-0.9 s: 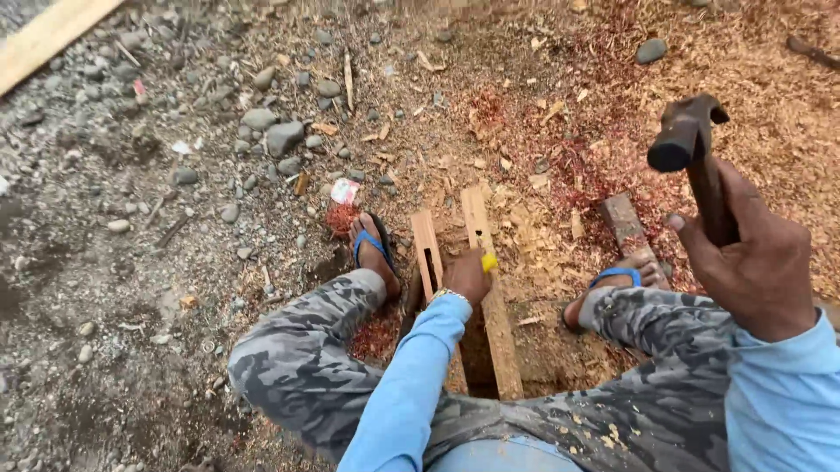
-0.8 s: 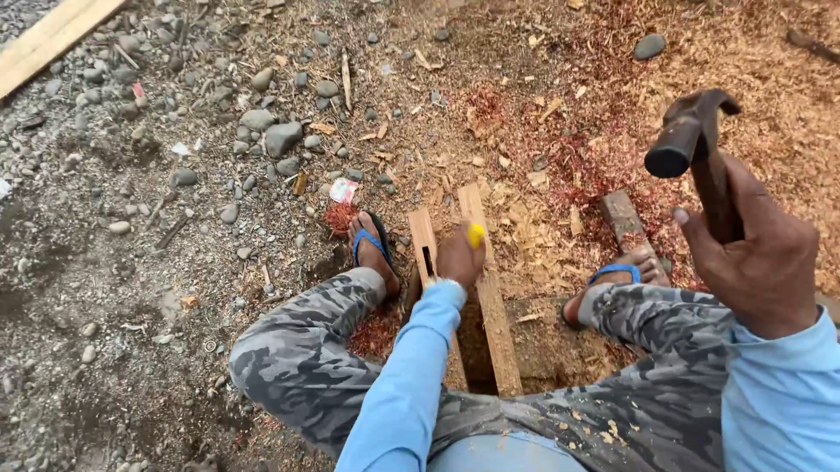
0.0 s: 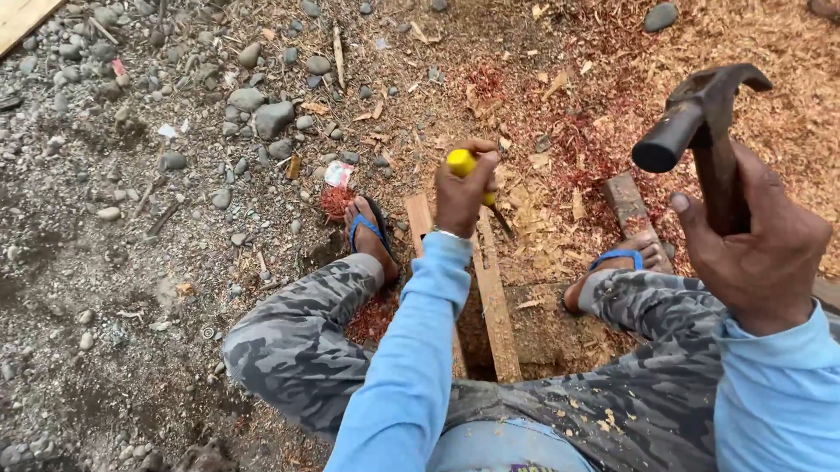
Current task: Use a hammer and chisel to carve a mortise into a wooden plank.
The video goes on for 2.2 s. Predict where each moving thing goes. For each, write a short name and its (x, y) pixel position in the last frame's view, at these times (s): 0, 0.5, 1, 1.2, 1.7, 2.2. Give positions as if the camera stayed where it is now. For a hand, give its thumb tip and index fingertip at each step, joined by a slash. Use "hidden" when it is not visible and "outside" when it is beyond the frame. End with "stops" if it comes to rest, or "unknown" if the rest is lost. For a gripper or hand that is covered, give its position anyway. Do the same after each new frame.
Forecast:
claw hammer with wooden handle: (714, 151) (677, 167) (640, 174) (628, 169) (635, 144) (633, 279)
yellow-handled chisel: (480, 189) (472, 294) (485, 309) (480, 279) (403, 285) (384, 263)
left hand: (495, 163)/(496, 160) (481, 289)/(490, 259) (515, 321)/(522, 306) (516, 268)/(498, 248) (381, 246)/(384, 237) (380, 252)/(364, 236)
right hand: (679, 196)/(726, 145) (661, 207)/(697, 163) (640, 219)/(660, 166) (632, 212)/(650, 169) (621, 202)/(642, 162) (619, 278)/(614, 270)

